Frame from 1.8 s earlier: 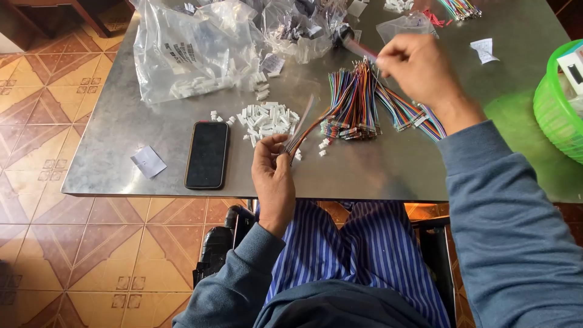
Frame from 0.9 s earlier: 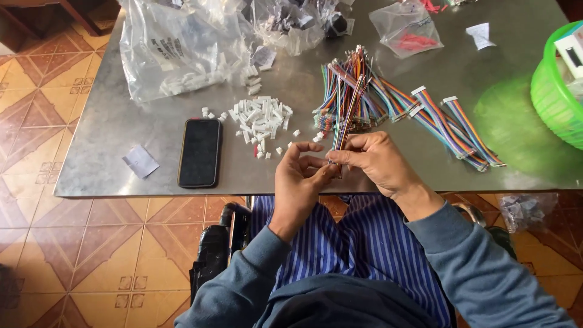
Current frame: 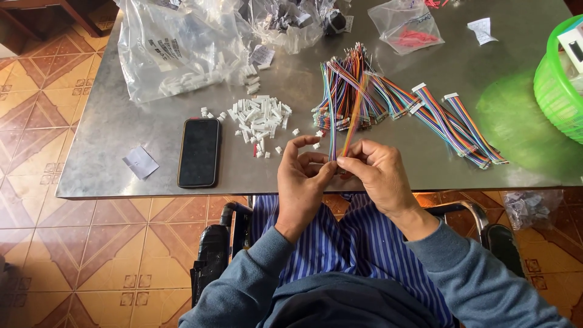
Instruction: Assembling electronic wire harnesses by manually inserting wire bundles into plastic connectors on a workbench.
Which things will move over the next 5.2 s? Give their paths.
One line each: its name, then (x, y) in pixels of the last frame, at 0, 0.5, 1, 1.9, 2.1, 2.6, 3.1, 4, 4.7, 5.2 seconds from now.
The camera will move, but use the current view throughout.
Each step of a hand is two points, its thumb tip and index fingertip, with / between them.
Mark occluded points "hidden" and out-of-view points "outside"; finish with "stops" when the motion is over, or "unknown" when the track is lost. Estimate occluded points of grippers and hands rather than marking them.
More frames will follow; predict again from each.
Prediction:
multicolored ribbon wire bundle: (341, 132) (356, 137) (368, 158) (361, 190) (366, 191) (374, 194) (361, 162) (387, 170) (369, 145) (364, 137)
left hand: (335, 164)/(317, 139) (343, 170)/(328, 138) (352, 197)/(344, 162) (346, 154)/(343, 157) (347, 157)/(339, 157) (349, 160)/(343, 160) (340, 153)/(340, 165) (275, 136)/(295, 124) (308, 160)/(304, 151) (313, 150)/(312, 143)
right hand: (335, 157)/(339, 160) (334, 162)/(337, 160) (355, 138)/(360, 142) (332, 174)/(341, 177) (341, 174)/(347, 177) (347, 178)/(354, 180) (337, 166)/(341, 172) (361, 158)/(363, 160) (354, 154)/(358, 158) (352, 149)/(360, 154)

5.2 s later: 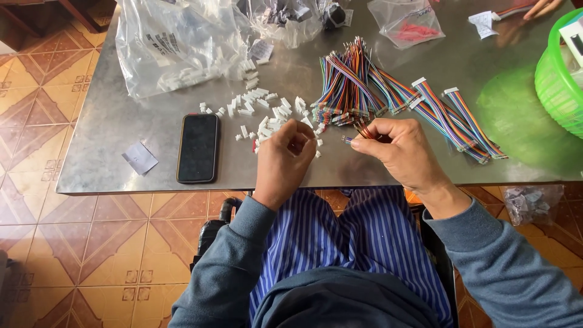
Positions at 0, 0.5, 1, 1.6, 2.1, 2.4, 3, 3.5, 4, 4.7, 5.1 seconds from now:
multicolored ribbon wire bundle: (363, 132) (361, 135) (356, 139) (358, 140) (360, 138) (359, 138) (355, 140) (354, 141) (351, 142) (353, 142) (356, 145)
white plastic connector: hidden (332, 138) (337, 137) (340, 141) (340, 143) (340, 144) (340, 144) (339, 142) (340, 144) (340, 140) (344, 140)
left hand: (312, 145)/(311, 138) (331, 136)/(335, 126) (331, 138)/(336, 124) (334, 141)/(339, 128) (338, 148)/(339, 128) (336, 149)/(339, 128) (338, 149)/(341, 130) (337, 148)/(340, 129) (336, 150)/(340, 132) (336, 140)/(340, 146) (344, 139)/(348, 150)
right hand: (352, 144)/(359, 149) (352, 143)/(354, 149) (346, 147)/(348, 152) (348, 148)/(353, 156) (353, 152)/(355, 153) (350, 149)/(351, 153) (347, 151)/(350, 154) (347, 154)/(349, 153) (346, 152)/(343, 150) (344, 147)/(339, 152) (350, 146)/(346, 152)

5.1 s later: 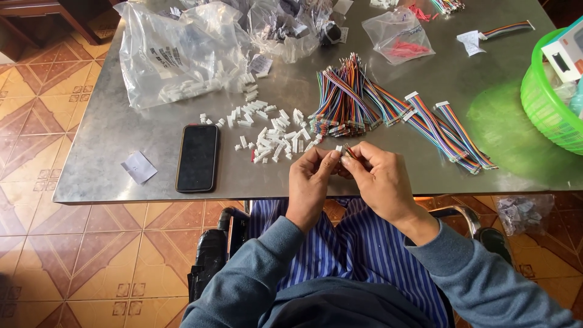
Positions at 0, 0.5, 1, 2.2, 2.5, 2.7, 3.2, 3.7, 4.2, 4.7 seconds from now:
multicolored ribbon wire bundle: (351, 156) (342, 156) (345, 143) (355, 165) (367, 175) (372, 182) (365, 196) (366, 190) (365, 180) (378, 195)
white plastic connector: (339, 150) (337, 143) (340, 91) (347, 120) (339, 135) (336, 148) (331, 169) (332, 167) (335, 166) (336, 160)
left hand: (339, 150)/(343, 160) (334, 146)/(338, 152) (353, 181)/(350, 180) (366, 203)/(358, 206) (371, 201)/(357, 197) (332, 156)/(325, 151) (337, 163)/(334, 165) (335, 158)/(335, 165) (333, 164)/(335, 162) (332, 158)/(336, 152)
right hand: (345, 157)/(341, 163) (336, 152)/(336, 158) (355, 128)/(336, 137) (354, 133)/(357, 136) (355, 132)/(357, 136) (349, 147)/(352, 152) (337, 170)/(338, 170) (341, 165)/(342, 168) (351, 161)/(350, 166) (346, 162)/(344, 164)

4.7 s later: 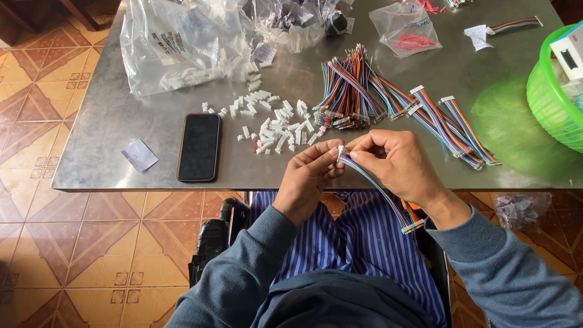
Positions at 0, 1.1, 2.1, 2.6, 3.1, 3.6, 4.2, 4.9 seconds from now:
multicolored ribbon wire bundle: (383, 189) (385, 187) (395, 192) (362, 161) (363, 160) (354, 156) (356, 156) (346, 159)
left hand: (337, 150)/(341, 145) (338, 150)/(343, 144) (347, 160)/(347, 146) (347, 158)/(345, 143) (344, 155)/(343, 141) (339, 146)/(343, 145) (337, 142)/(342, 153) (344, 142)/(350, 152)

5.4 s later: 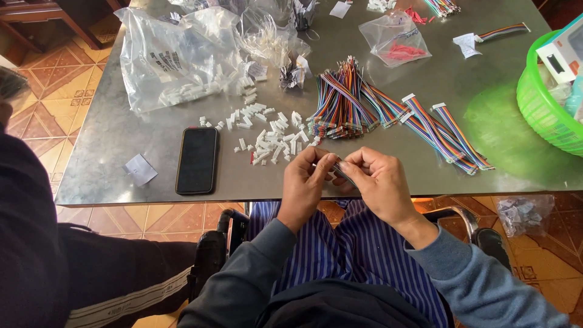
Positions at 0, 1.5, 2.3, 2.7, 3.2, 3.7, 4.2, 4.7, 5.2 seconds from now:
multicolored ribbon wire bundle: (341, 171) (458, 135) (450, 131) stops
multicolored ribbon wire bundle: (343, 92) (343, 92) (342, 119) (330, 130) (340, 143) (351, 142) (358, 174) (350, 192) (356, 172)
white plastic connector: hidden (384, 116) (416, 107) stops
left hand: (335, 154)/(336, 165) (337, 166)/(338, 158) (341, 163)/(332, 147) (331, 165)/(319, 140) (332, 166)/(315, 137) (341, 180)/(327, 146) (347, 216)/(342, 183) (339, 165)/(334, 169) (336, 160)/(334, 169)
right hand: (339, 164)/(338, 169) (386, 117)/(382, 108) (342, 145)/(347, 151) (330, 159)/(334, 164) (336, 157)/(336, 157) (331, 165)/(334, 166) (348, 143)/(352, 146) (331, 180)/(336, 182) (337, 178)/(342, 183)

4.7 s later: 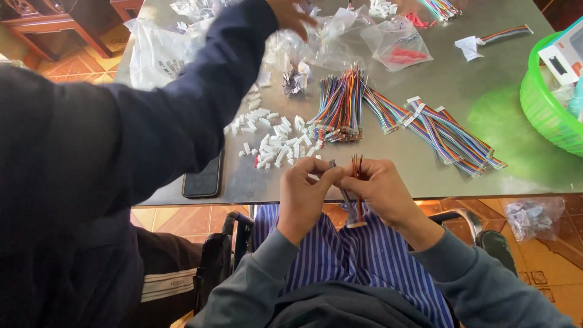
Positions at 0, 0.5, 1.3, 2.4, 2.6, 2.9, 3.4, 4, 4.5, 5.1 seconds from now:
multicolored ribbon wire bundle: (353, 194) (358, 175) (368, 159) (354, 159) (354, 160) (354, 160) (354, 159) (348, 162) (347, 164) (349, 159)
left hand: (341, 168)/(337, 172) (338, 163)/(337, 172) (298, 154)/(298, 144) (331, 157)/(334, 146) (331, 158)/(334, 146) (332, 158)/(336, 146) (334, 168)/(337, 150) (333, 167)/(337, 152) (333, 166)/(337, 152) (333, 157)/(336, 161)
right hand: (334, 183)/(339, 185) (339, 181)/(344, 185) (358, 167)/(360, 170) (346, 165)/(349, 173) (347, 165)/(350, 172) (347, 166)/(351, 173) (350, 170)/(351, 175) (344, 172)/(345, 174) (345, 173)/(342, 174) (341, 163)/(337, 167)

